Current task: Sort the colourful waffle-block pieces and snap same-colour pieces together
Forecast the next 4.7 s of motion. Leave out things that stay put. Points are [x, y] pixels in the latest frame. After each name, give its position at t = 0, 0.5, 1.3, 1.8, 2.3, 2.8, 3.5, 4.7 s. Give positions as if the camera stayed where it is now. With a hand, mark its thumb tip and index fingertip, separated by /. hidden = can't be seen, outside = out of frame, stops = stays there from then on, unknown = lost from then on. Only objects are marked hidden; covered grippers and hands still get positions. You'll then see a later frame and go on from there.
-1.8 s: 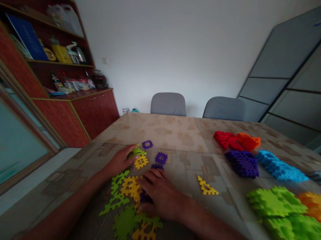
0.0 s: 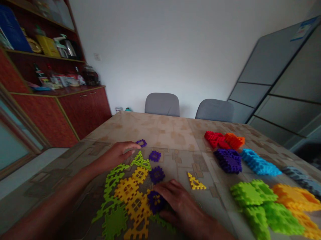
purple square window piece: [157, 175] [157, 175] [157, 175] [158, 176] [158, 176] [161, 170] [178, 200] [183, 197]
purple square window piece: [156, 200] [172, 199] [178, 208] [179, 206] [182, 205] [181, 203] [181, 210] hidden
left hand: [137, 151]/[141, 149] [137, 157]/[141, 154] [141, 159]/[146, 157] [149, 182]/[162, 169] [149, 181]/[162, 168] [150, 176]/[163, 161] [161, 211]/[183, 188] [160, 200]/[172, 183]
right hand: [162, 218]/[151, 191] [176, 216]/[166, 190] [189, 226]/[173, 194] [193, 220]/[179, 186] [192, 224]/[179, 187] [186, 219]/[181, 181] [201, 188]/[193, 172] [189, 211]/[183, 178]

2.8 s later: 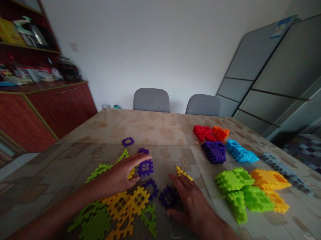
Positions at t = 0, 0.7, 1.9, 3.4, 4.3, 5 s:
purple square window piece: [143, 152] [143, 152] [143, 152] [143, 152] [157, 169] [163, 192]
purple square window piece: [145, 167] [163, 195] [169, 192] [166, 197] [165, 193] hidden
left hand: [136, 174]/[150, 157] [147, 207]/[170, 182] [147, 197]/[159, 179] unknown
right hand: [173, 212]/[168, 176] [187, 180]/[180, 165] [176, 203]/[171, 173] [175, 214]/[162, 180] [183, 182]/[177, 164] [176, 197]/[170, 173]

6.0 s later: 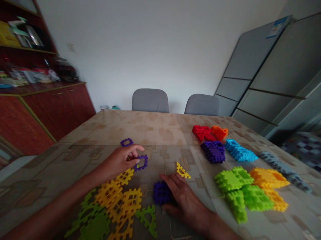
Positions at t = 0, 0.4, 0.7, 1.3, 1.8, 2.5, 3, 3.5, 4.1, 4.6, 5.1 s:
purple square piece with rounded hole: [126, 142] [126, 142] [126, 142] [126, 142] [126, 142] [146, 151] [159, 164] [179, 180] [180, 187] [185, 194] [181, 205]
purple square piece with large round hole: [140, 162] [166, 185] [182, 189] [181, 198] [181, 198] [181, 198] [181, 198] [181, 198] [181, 200] [181, 200] hidden
left hand: [139, 160]/[143, 155] [159, 185]/[160, 180] [160, 202]/[168, 175] [157, 204]/[169, 177] [153, 174]/[159, 162] [145, 156]/[153, 144] [155, 171]/[162, 154] [169, 188]/[185, 162] [172, 197]/[189, 168] [163, 195]/[177, 167] [153, 208]/[167, 176]
right hand: [167, 210]/[160, 177] [174, 188]/[172, 171] [184, 184]/[178, 179] [190, 190]/[181, 178] [187, 192]/[180, 178] [187, 188]/[179, 178] [187, 187]/[180, 179] [187, 187]/[185, 175] [184, 203]/[180, 180] [185, 207]/[188, 194] [191, 223]/[175, 199]

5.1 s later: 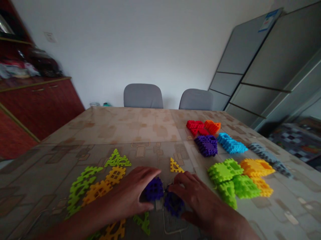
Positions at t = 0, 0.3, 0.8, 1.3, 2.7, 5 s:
purple square piece with rounded hole: [174, 201] [174, 203] [175, 194] [176, 193] [219, 133] hidden
purple square window piece: [154, 189] [155, 188] [155, 188] [155, 188] [195, 130] hidden
left hand: [147, 205]/[161, 173] [147, 200]/[160, 171] [147, 201]/[160, 171] [146, 199]/[160, 170] [197, 132]/[196, 127] [203, 142]/[201, 139]
right hand: [185, 216]/[169, 195] [181, 212]/[168, 200] [180, 207]/[170, 184] [184, 207]/[167, 175] [219, 140]/[208, 129] [212, 140]/[197, 126]

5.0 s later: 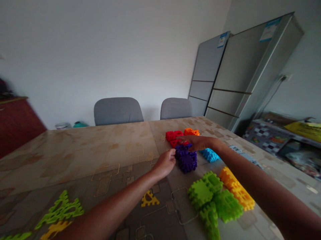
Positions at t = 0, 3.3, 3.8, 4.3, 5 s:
left hand: [181, 156]/[180, 152] [145, 181]/[150, 167] [140, 183]/[146, 171] [168, 159]/[168, 155] [177, 150]/[176, 149]

